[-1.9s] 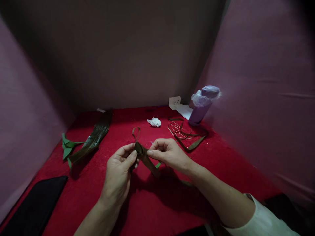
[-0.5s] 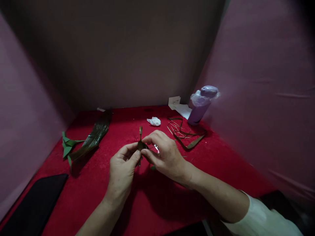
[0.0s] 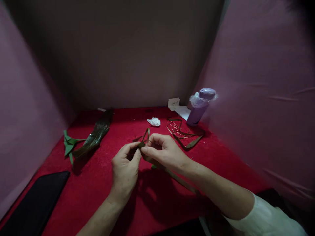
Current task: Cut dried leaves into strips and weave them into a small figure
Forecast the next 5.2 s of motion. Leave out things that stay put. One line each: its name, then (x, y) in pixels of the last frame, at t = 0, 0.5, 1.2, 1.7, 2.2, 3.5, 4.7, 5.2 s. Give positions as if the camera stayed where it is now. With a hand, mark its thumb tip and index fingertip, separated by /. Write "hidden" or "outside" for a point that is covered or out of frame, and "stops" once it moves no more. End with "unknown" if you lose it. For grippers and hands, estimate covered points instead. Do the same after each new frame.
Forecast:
woven leaf figure with trailing strips: (141, 146) (142, 146) (144, 147) (143, 145) (141, 141) (147, 135) (143, 138) (143, 138)
left hand: (143, 148)/(143, 143) (141, 146)/(141, 141) (145, 148)/(145, 143) (143, 144)/(140, 139) (141, 135)/(136, 133) (148, 136)/(146, 134) (143, 137)/(141, 135) (144, 140)/(142, 135)
right hand: (143, 150)/(149, 152) (145, 151)/(149, 154) (149, 134)/(154, 137) (156, 130)/(160, 135) (152, 146)/(155, 149) (153, 126)/(154, 132) (145, 134)/(150, 141) (146, 134)/(150, 141)

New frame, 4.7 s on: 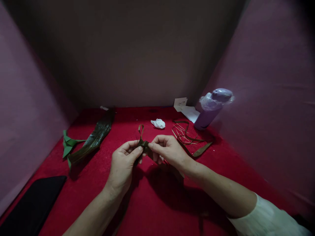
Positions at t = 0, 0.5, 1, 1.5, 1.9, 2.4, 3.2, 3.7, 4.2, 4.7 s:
left hand: (145, 146)/(143, 142) (146, 149)/(143, 142) (145, 149)/(143, 141) (143, 147)/(142, 141) (143, 148)/(141, 142) (147, 150)/(146, 143) (148, 147)/(146, 143) (140, 142)/(138, 140) (148, 147)/(146, 146) (150, 149)/(150, 146)
right hand: (147, 143)/(153, 150) (149, 142)/(153, 150) (149, 142)/(155, 148) (150, 143)/(155, 149) (149, 144)/(152, 148) (148, 144)/(152, 150) (147, 146)/(152, 152) (156, 147)/(157, 150) (156, 142)/(152, 141) (153, 141)/(154, 143)

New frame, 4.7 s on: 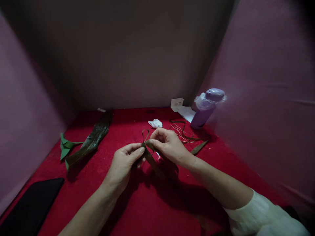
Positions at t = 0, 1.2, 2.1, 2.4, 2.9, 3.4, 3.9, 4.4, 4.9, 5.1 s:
woven leaf figure with trailing strips: (147, 148) (138, 145) (143, 147) (143, 147) (144, 147) (141, 147) (140, 145) (138, 146) (143, 148) (143, 148)
left hand: (147, 148)/(147, 146) (138, 142)/(139, 144) (143, 146)/(143, 148) (142, 146)/(142, 147) (144, 147)/(143, 149) (141, 146)/(140, 149) (139, 145)/(138, 147) (137, 144)/(136, 148) (142, 147)/(143, 149) (142, 147)/(143, 149)
right hand: (149, 141)/(150, 143) (147, 142)/(147, 144) (146, 141)/(147, 148) (147, 141)/(148, 148) (147, 139)/(153, 149) (149, 136)/(149, 143) (147, 141)/(147, 139) (148, 141)/(147, 142) (145, 147)/(142, 144) (145, 148)/(143, 140)

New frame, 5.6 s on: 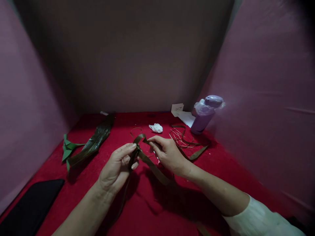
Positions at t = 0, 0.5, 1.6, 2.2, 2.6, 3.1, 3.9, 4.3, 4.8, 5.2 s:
woven leaf figure with trailing strips: (138, 149) (143, 150) (137, 148) (144, 149) (144, 150) (143, 150) (143, 151) (144, 149) (144, 149) (148, 151)
left hand: (137, 146)/(139, 148) (142, 148)/(143, 151) (137, 147)/(139, 148) (144, 150)/(144, 151) (144, 150)/(144, 152) (144, 151)/(146, 150) (142, 150)/(141, 152) (145, 151)/(144, 150) (147, 154)/(148, 150) (150, 156)/(150, 153)
right hand: (151, 144)/(146, 146) (147, 147)/(145, 146) (151, 142)/(151, 149) (150, 147)/(148, 152) (151, 144)/(152, 151) (149, 145)/(147, 146) (148, 146)/(142, 150) (145, 144)/(142, 145) (148, 143)/(143, 139) (153, 137)/(148, 140)

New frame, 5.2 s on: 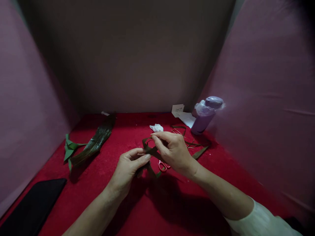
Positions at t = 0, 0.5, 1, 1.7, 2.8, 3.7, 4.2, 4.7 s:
woven leaf figure with trailing strips: (150, 151) (149, 150) (144, 147) (141, 146) (141, 146) (144, 146) stops
left hand: (151, 156)/(151, 153) (149, 154)/(150, 151) (145, 151)/(143, 145) (141, 148)/(137, 146) (142, 149)/(142, 149) (143, 150)/(144, 145) (142, 149)/(140, 144) (145, 151)/(145, 146)
right hand: (155, 137)/(149, 140) (156, 136)/(162, 147) (155, 131)/(150, 139) (146, 147)/(150, 145) (147, 150)/(144, 152) (145, 146)/(143, 149) (144, 148)/(146, 145) (145, 145)/(146, 147)

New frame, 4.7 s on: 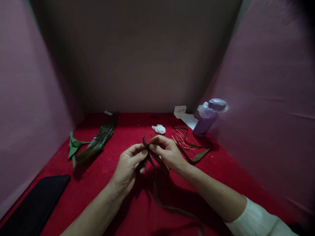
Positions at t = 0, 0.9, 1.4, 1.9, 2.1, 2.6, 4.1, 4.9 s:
left hand: (149, 150)/(149, 146) (147, 149)/(147, 145) (148, 149)/(148, 145) (149, 150)/(148, 146) (148, 149)/(147, 146) (146, 148)/(143, 135) (150, 151)/(150, 145) (149, 154)/(148, 145)
right hand: (149, 144)/(150, 147) (150, 145)/(153, 154) (153, 139)/(155, 148) (154, 136)/(154, 147) (151, 142)/(154, 150) (153, 139)/(153, 151) (153, 151)/(155, 156) (158, 155)/(164, 157)

